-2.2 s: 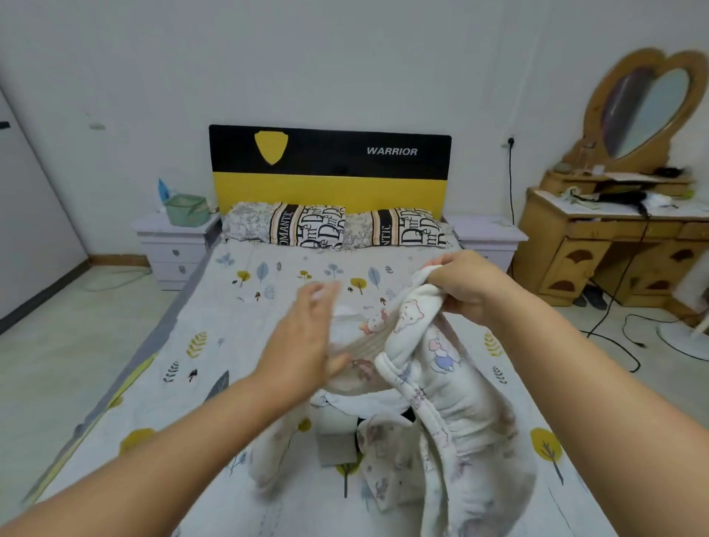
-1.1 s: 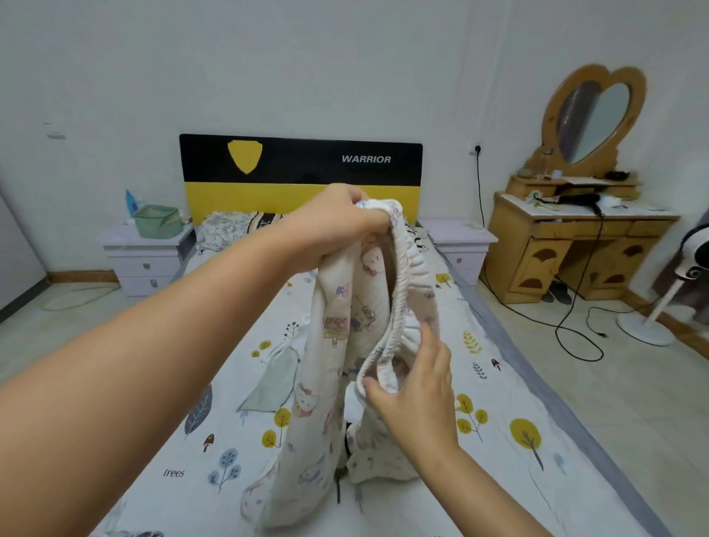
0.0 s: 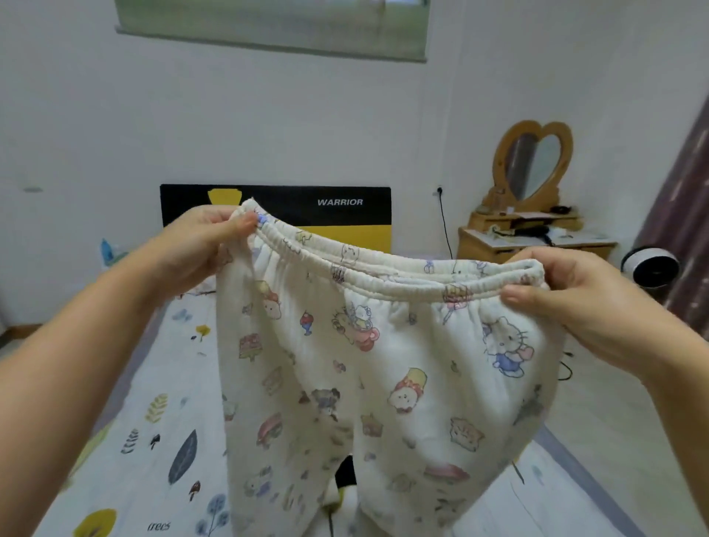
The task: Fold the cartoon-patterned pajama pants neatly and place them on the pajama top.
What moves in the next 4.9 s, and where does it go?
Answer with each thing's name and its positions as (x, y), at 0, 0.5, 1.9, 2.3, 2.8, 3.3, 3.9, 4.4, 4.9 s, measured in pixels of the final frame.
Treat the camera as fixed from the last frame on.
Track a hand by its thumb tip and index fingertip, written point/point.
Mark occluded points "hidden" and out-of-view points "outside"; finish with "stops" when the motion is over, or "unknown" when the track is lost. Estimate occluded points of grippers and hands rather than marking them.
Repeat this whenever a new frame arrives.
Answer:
white cartoon-patterned pajama pants: (366, 399) (433, 404) outside outside outside outside outside outside outside
left hand: (272, 218)/(279, 240) (340, 176)/(353, 203) (470, 414)/(469, 416) (475, 451)/(474, 431) (477, 464)/(470, 443) (384, 503)/(384, 495) outside outside outside
right hand: (496, 294)/(493, 286) (649, 231)/(604, 230) (575, 472)/(580, 479) (568, 486)/(579, 476) (513, 490)/(521, 468) (456, 494)/(449, 475) (383, 488)/(377, 473) (383, 452)/(390, 456) (380, 461)/(382, 439)

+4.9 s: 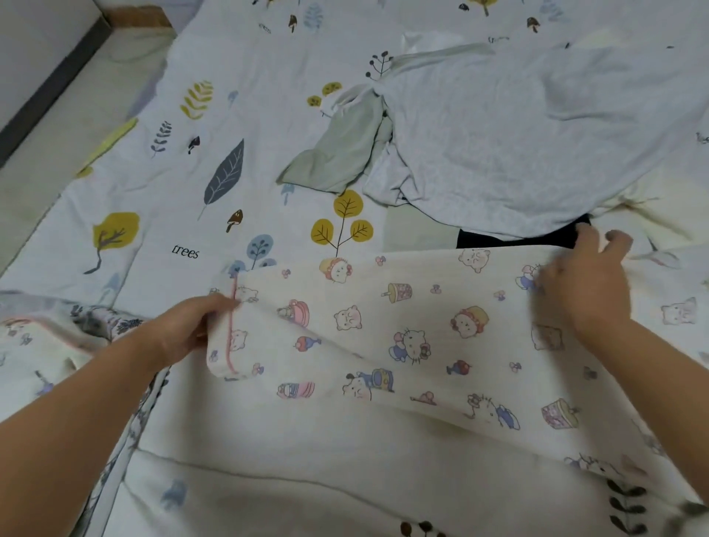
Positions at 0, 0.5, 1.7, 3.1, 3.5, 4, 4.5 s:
white cartoon-patterned pajama pants: (510, 371) (513, 367) (627, 444) (605, 484) (554, 474) (511, 449) (522, 466)
left hand: (237, 305)/(245, 314) (194, 334)/(180, 325) (480, 484)/(491, 468) outside (204, 508)/(215, 484) (183, 500)/(164, 483) outside/(340, 514)
right hand: (557, 267)/(579, 229) (417, 389)/(436, 381) outside (705, 461)/outside (612, 517)/outside (547, 514)/(555, 470) outside

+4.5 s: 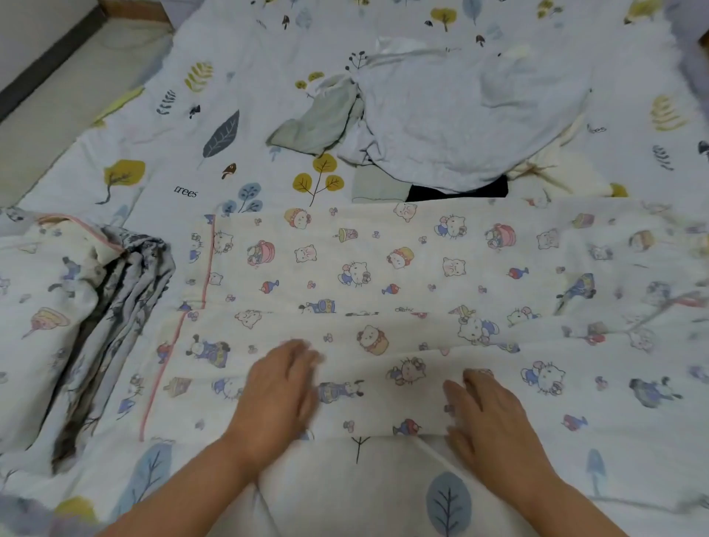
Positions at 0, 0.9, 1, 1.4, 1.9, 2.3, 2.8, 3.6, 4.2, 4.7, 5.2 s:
white cartoon-patterned pajama pants: (443, 327) (443, 327) (443, 327) (443, 327) (476, 336) (535, 353) (538, 334) (501, 286) (513, 281) (505, 274) (498, 275)
left hand: (307, 385)/(306, 361) (471, 445)/(472, 398) (490, 442)/(481, 388) (519, 428)/(483, 413) (590, 523)/(588, 471) (702, 495)/(685, 488) (600, 315)/(606, 327) (548, 225)/(529, 229) (506, 229)/(489, 236) (489, 218)/(476, 224) (541, 266)/(535, 233)
right hand: (465, 448)/(455, 402) (556, 412)/(584, 369) (554, 410)/(591, 372) outside/(708, 416) outside/(693, 360) outside outside outside outside outside (645, 272)/(687, 256)

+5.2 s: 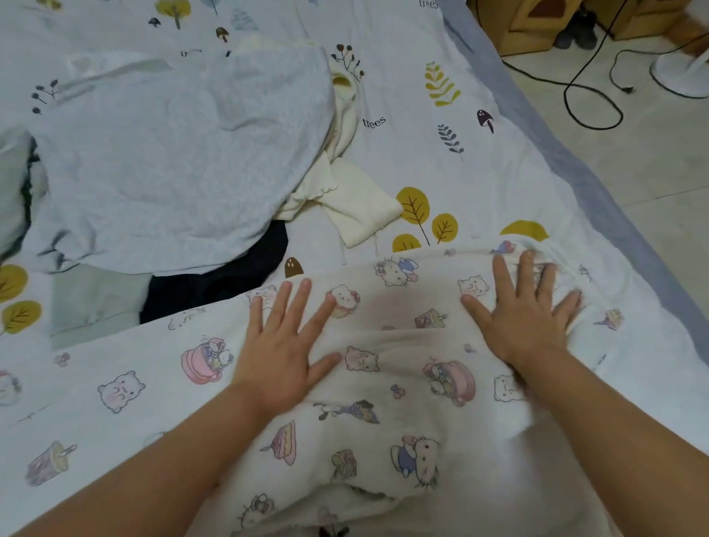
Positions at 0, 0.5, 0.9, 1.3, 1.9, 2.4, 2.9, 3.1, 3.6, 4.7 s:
white cartoon-patterned pajama pants: (282, 393) (244, 426) (244, 426) (244, 426) (190, 434) (144, 427) (171, 430) (185, 427) (199, 443) outside
left hand: (341, 348)/(330, 293) (330, 372)/(320, 314) (228, 469)/(240, 420) outside/(3, 530) outside outside outside outside outside outside
right hand: (465, 293)/(502, 254) (451, 310)/(464, 265) (346, 498)/(338, 449) (217, 525)/(206, 454) (119, 382)/(114, 353) (114, 343)/(123, 306) (50, 471)/(56, 396) (185, 507)/(177, 412) outside/(211, 481) (73, 466)/(57, 455)

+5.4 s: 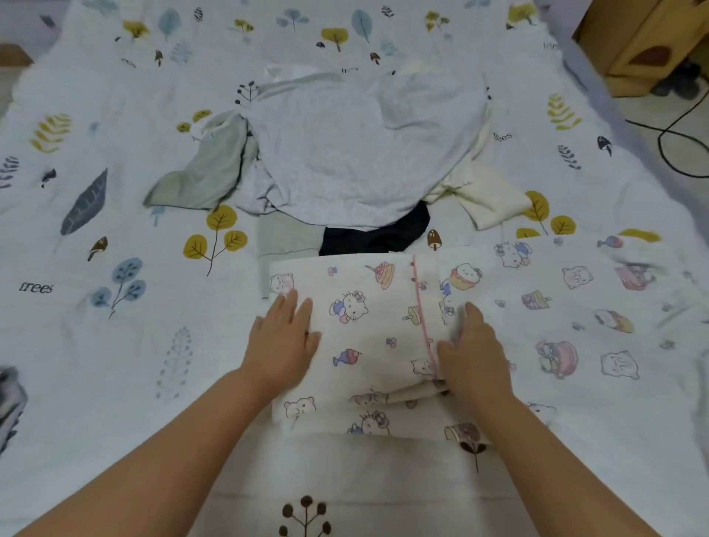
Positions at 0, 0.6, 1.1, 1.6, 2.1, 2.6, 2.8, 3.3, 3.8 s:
white cartoon-patterned pajama pants: (476, 338) (467, 336) (450, 332) (441, 334) (439, 338) (449, 338) (449, 340) (461, 340) (461, 340)
left hand: (313, 324)/(305, 292) (282, 298)/(280, 270) (281, 268)/(278, 259) (277, 272)/(279, 261) (316, 332)/(310, 289) (348, 334)/(332, 290) (353, 330)/(337, 287) (358, 324)/(345, 280) (470, 319)/(472, 285)
right hand: (447, 340)/(463, 302) (358, 381)/(372, 331) (312, 398)/(297, 369) (304, 404)/(286, 380) (346, 372)/(368, 323) (423, 310)/(426, 271) (423, 297)/(436, 270) (390, 328)/(408, 290) (583, 347)/(587, 327)

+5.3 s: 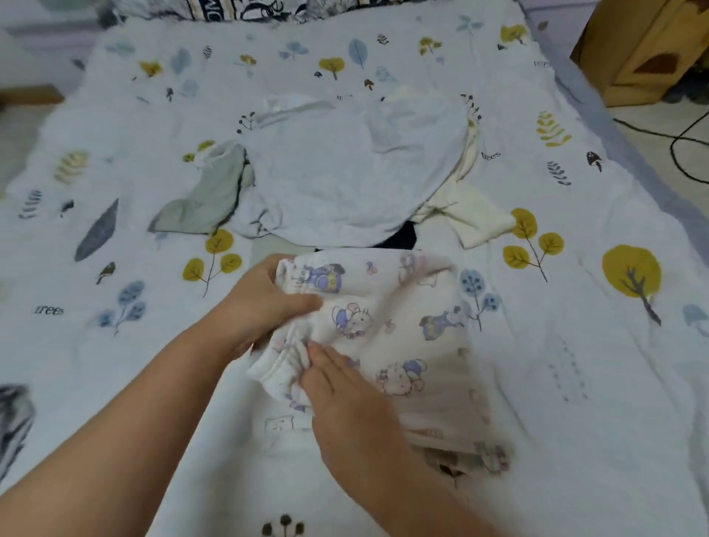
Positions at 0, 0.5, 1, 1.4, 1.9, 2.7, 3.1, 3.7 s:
white cartoon-patterned pajama pants: (377, 349) (353, 359) (351, 359) (351, 359) (351, 359) (356, 369) (317, 357) outside
left hand: (322, 303)/(316, 271) (311, 333)/(307, 288) (342, 325)/(329, 285) (345, 323)/(336, 278) (344, 382)/(332, 332) (283, 350)/(275, 340) (224, 344)/(211, 337) outside
right hand: (312, 413)/(294, 389) (374, 349)/(399, 302) (386, 333)/(402, 302) (383, 310)/(405, 274) (370, 397)/(393, 349) (421, 346)/(434, 344) (388, 310)/(402, 304) outside

